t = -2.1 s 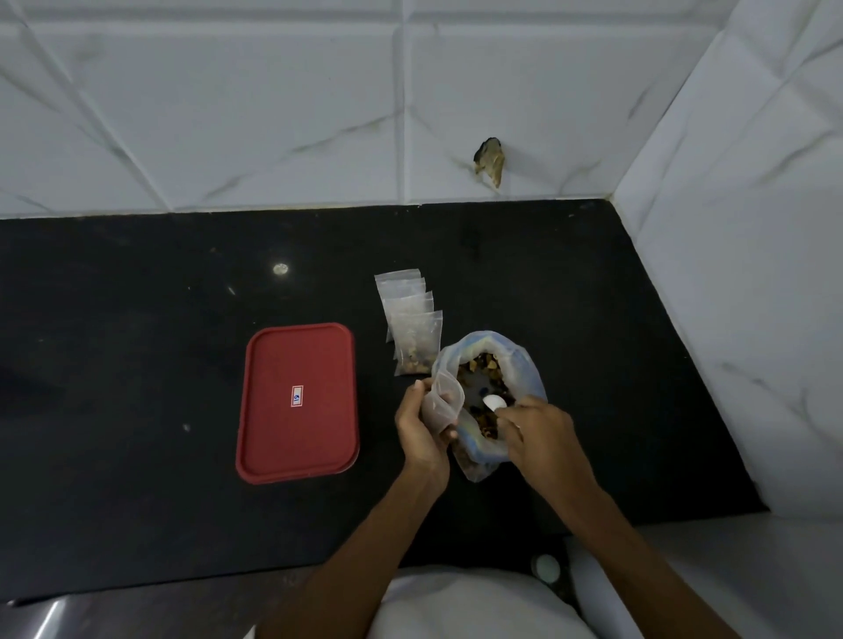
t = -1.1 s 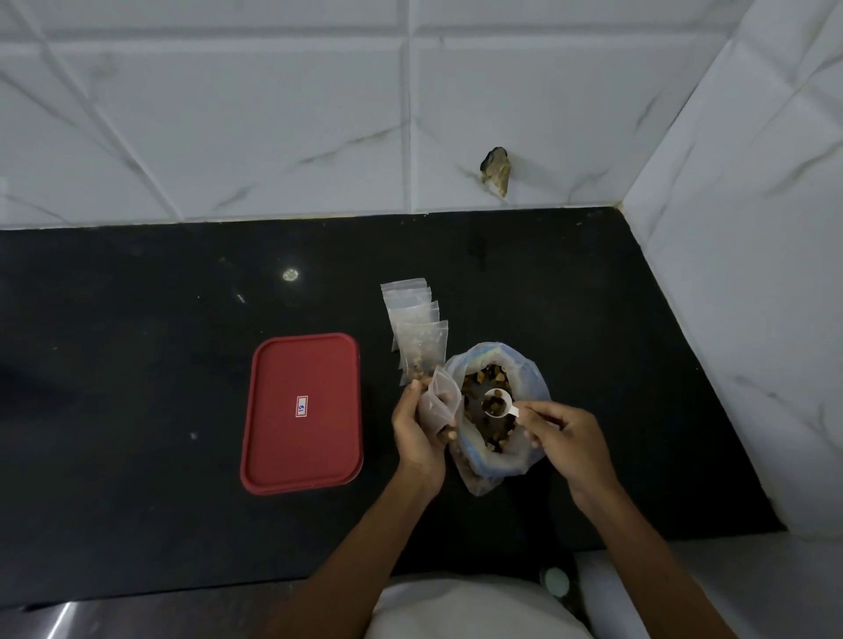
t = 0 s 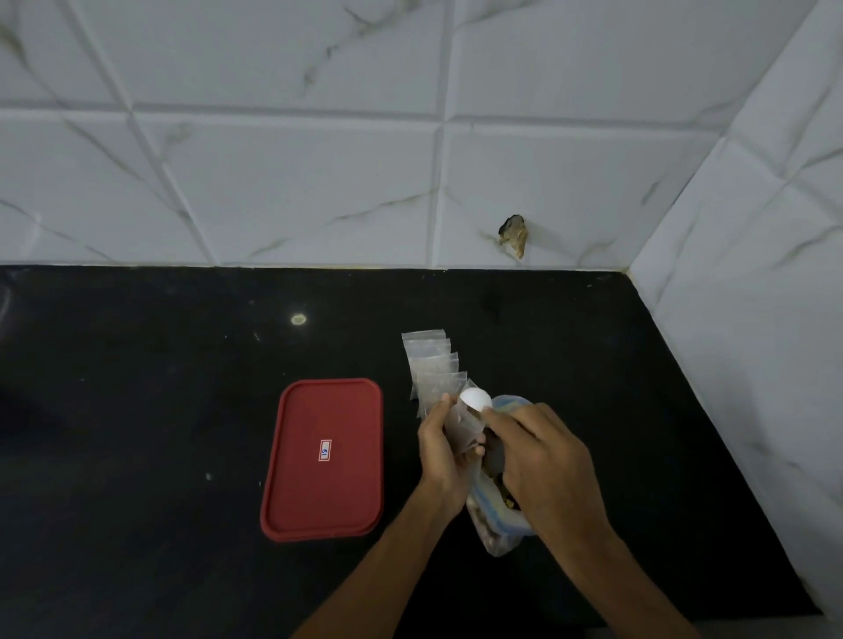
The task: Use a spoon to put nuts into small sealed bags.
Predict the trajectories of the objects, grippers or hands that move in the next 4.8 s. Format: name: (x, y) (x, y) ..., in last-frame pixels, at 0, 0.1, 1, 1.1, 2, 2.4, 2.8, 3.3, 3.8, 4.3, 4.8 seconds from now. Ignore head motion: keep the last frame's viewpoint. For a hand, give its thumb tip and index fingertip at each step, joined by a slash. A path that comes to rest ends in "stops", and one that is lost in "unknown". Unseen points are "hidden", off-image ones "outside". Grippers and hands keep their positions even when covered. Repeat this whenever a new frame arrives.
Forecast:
white plastic measuring spoon: (479, 402) (480, 400) (503, 451) (503, 451) (549, 452) (525, 427) (508, 429) (491, 420) (543, 412) (532, 471) (541, 473)
small clear zip pouch: (462, 424) (465, 423) (457, 444) (456, 441) (453, 438) (453, 435) (459, 433) (461, 428) (469, 426) (482, 438) (480, 406)
left hand: (456, 396)/(479, 406) (457, 394)/(481, 403) (441, 419)/(469, 442) (442, 418)/(469, 444) (441, 415)/(466, 432) (442, 411)/(464, 422) (441, 411)/(462, 411) (446, 407)/(471, 412) (454, 412)/(469, 416) (466, 419)/(482, 420) (455, 401)/(459, 403)
right hand: (488, 482)/(498, 433) (490, 469)/(497, 427) (498, 471)/(501, 462) (503, 468)/(500, 465) (541, 454)/(533, 445) (516, 420)/(511, 416) (509, 422)/(498, 414) (494, 466)/(492, 433) (551, 425)/(545, 406) (537, 458)/(534, 451) (501, 407)/(494, 412)

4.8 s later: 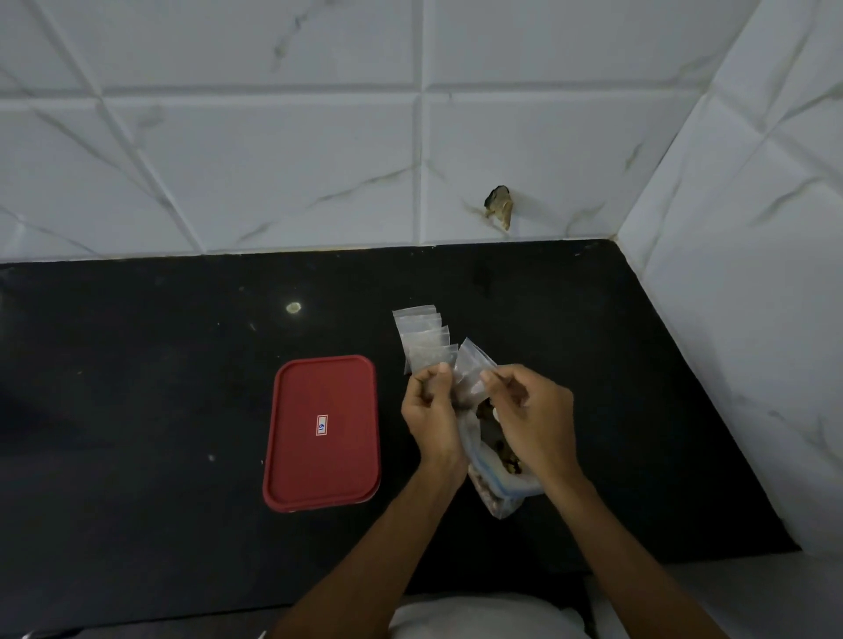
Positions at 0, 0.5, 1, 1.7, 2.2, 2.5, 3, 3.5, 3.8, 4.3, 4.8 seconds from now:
white plastic measuring spoon: (521, 424) (528, 422) (528, 422) (528, 422) (528, 422) (528, 422) (528, 422) (528, 422) (528, 422) (536, 409) (554, 395)
small clear zip pouch: (470, 374) (478, 355) (471, 366) (468, 376) (468, 381) (456, 389) (438, 389) (431, 389) (443, 378) (429, 392) (429, 392)
left hand: (446, 371)/(450, 373) (461, 331)/(464, 338) (471, 342)/(473, 344) (457, 348)/(465, 357) (447, 360)/(463, 368) (430, 369)/(443, 369) (412, 384)/(419, 379) (421, 390)/(399, 364) (445, 380)/(446, 357) (503, 410)/(509, 404) (526, 406)/(532, 397)
right hand: (490, 373)/(484, 378) (494, 332)/(492, 312) (479, 337)/(492, 318) (478, 350)/(500, 337) (489, 354)/(501, 349) (460, 379)/(470, 378) (452, 376)/(453, 376) (462, 380)/(458, 363) (494, 356)/(494, 340) (529, 427)/(534, 434) (537, 427)/(533, 416)

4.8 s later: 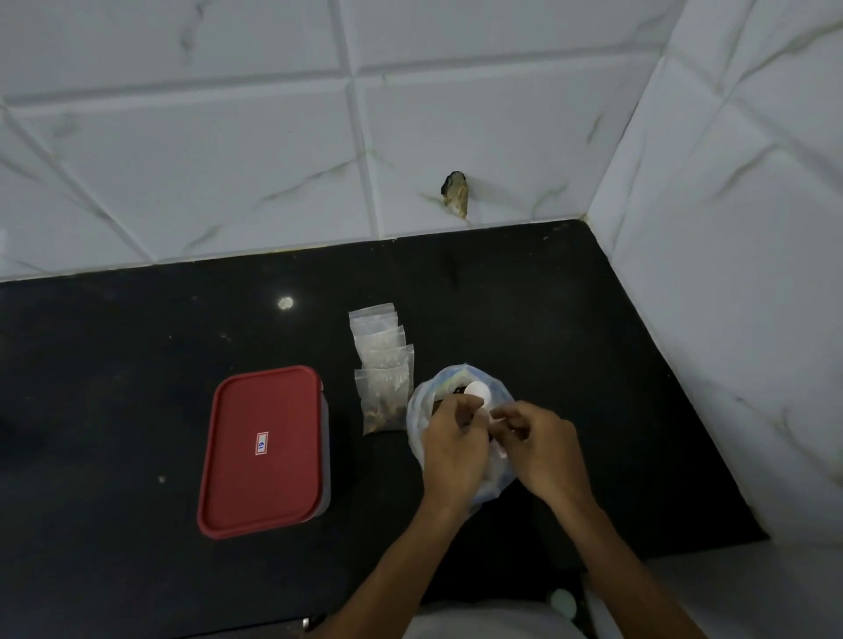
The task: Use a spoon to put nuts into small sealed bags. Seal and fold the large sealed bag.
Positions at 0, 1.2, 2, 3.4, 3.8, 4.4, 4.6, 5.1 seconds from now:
white plastic measuring spoon: (485, 406) (585, 415) stops
large blue-zip bag of nuts: (472, 433) (462, 439) (469, 434) (487, 424) (487, 420) (488, 413) (488, 419) (487, 412)
left hand: (477, 409)/(483, 399) (431, 405)/(442, 397) (424, 428)/(420, 427) (449, 404)/(447, 406) (456, 433)/(465, 429) (490, 452)/(489, 444) (483, 448)/(482, 450) (490, 448)/(488, 434)
right hand: (492, 429)/(487, 418) (531, 409)/(529, 396) (488, 400)/(490, 399) (523, 412)/(524, 401) (513, 432)/(512, 433) (509, 444)/(504, 437) (519, 458)/(525, 446) (513, 437)/(508, 415)

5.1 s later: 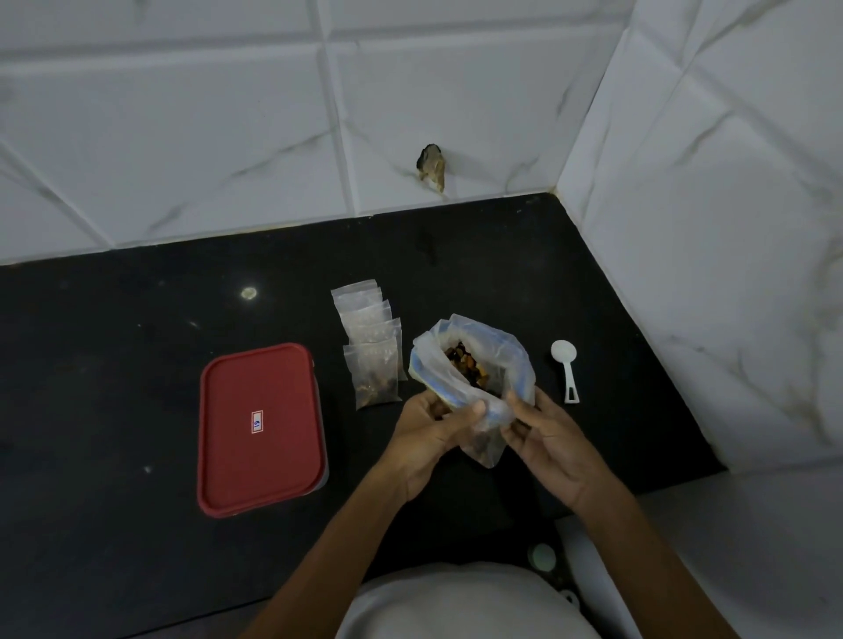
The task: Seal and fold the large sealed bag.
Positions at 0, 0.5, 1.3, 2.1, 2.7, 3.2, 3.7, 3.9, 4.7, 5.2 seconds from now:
large blue-zip bag of nuts: (473, 379) (472, 390) (480, 396) (479, 394) (477, 395) (470, 392) (471, 388) (468, 385) (472, 382) (473, 379)
left hand: (485, 407)/(480, 396) (455, 386)/(437, 385) (450, 361)/(454, 338) (470, 334)/(454, 327) (474, 323)/(467, 322) (471, 327)/(457, 327) (462, 323)/(465, 314) (472, 316)/(468, 317) (466, 316)/(459, 308) (469, 320)/(461, 331)
right hand: (505, 396)/(497, 377) (493, 393)/(507, 392) (493, 356)/(483, 355) (478, 347)/(470, 334) (478, 324)/(472, 335) (476, 326)/(480, 331) (479, 328)/(482, 323) (483, 306)/(478, 325) (490, 313)/(487, 301) (497, 326)/(491, 319)

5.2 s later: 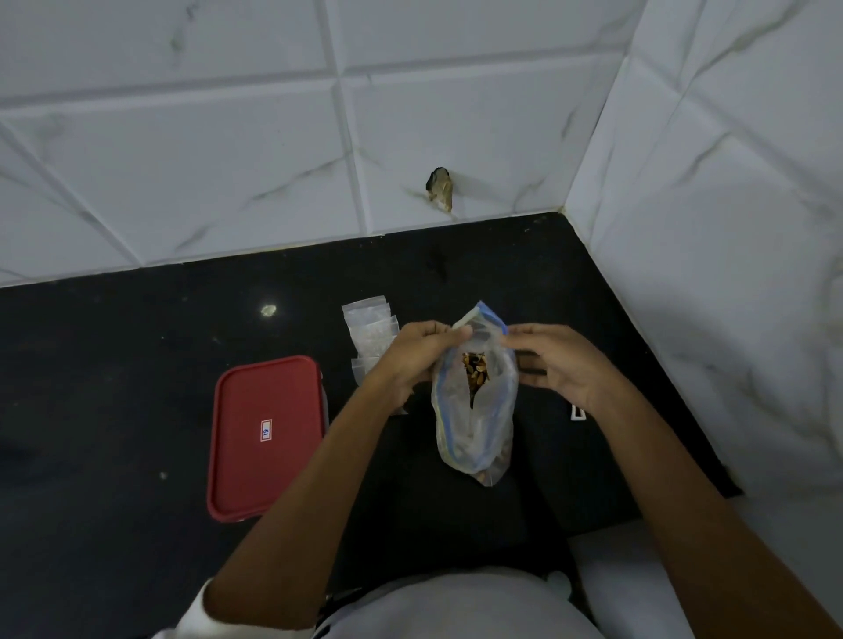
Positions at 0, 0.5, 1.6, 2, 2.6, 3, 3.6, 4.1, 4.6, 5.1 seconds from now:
large blue-zip bag of nuts: (476, 393) (475, 388) (481, 388) (482, 388) (491, 384) (497, 374) (506, 374) (493, 387) (501, 392) (485, 392)
left hand: (472, 334)/(464, 345) (464, 322)/(449, 332) (457, 387)/(449, 389) (469, 373)/(464, 381) (496, 408)/(488, 348) (494, 390)/(507, 376) (507, 383)/(493, 364) (489, 354)/(486, 355) (485, 362)/(477, 337) (473, 302)/(463, 275)
right hand: (499, 340)/(493, 334) (513, 326)/(523, 304) (499, 387)/(496, 375) (504, 372)/(503, 368) (533, 368)/(515, 358) (538, 386)/(529, 376) (525, 394)/(536, 377) (515, 378)/(525, 369) (527, 380)/(537, 351) (512, 384)/(521, 361)

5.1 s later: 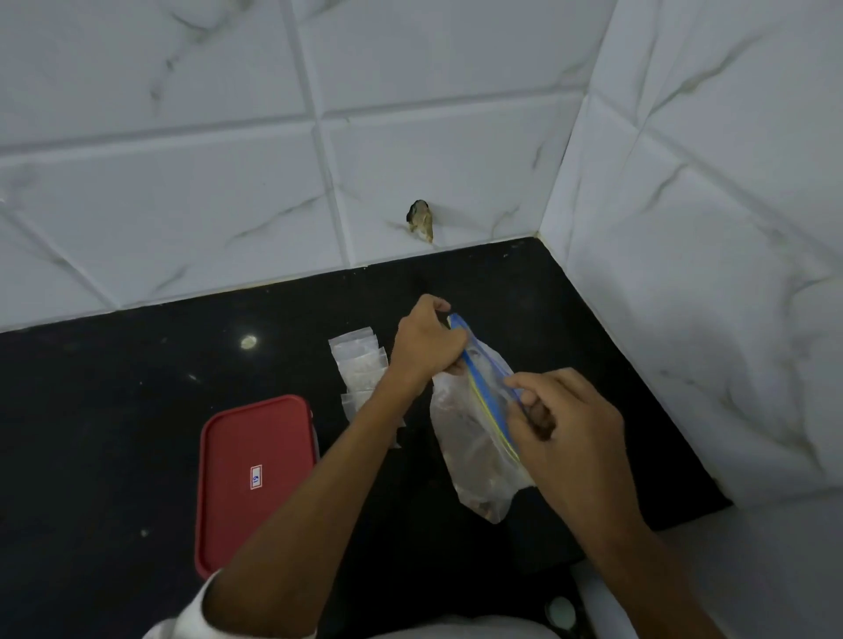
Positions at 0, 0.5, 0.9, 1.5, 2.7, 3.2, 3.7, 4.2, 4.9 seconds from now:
large blue-zip bag of nuts: (478, 422) (490, 411) (498, 399) (494, 400) (494, 416) (500, 410) (497, 408) (509, 407) (506, 412)
left hand: (461, 331)/(449, 305) (459, 316)/(440, 282) (434, 281)/(439, 281) (448, 295)/(448, 296) (467, 342)/(442, 307) (472, 308)/(469, 316) (472, 328)/(476, 318) (533, 350)/(521, 343) (567, 380)/(574, 359)
right hand: (505, 413)/(513, 390) (520, 439)/(531, 415) (563, 415)/(562, 388) (552, 454)/(571, 445) (537, 470)/(542, 437) (516, 463)/(534, 429) (548, 459)/(546, 436) (579, 411)/(597, 393) (579, 399)/(593, 384)

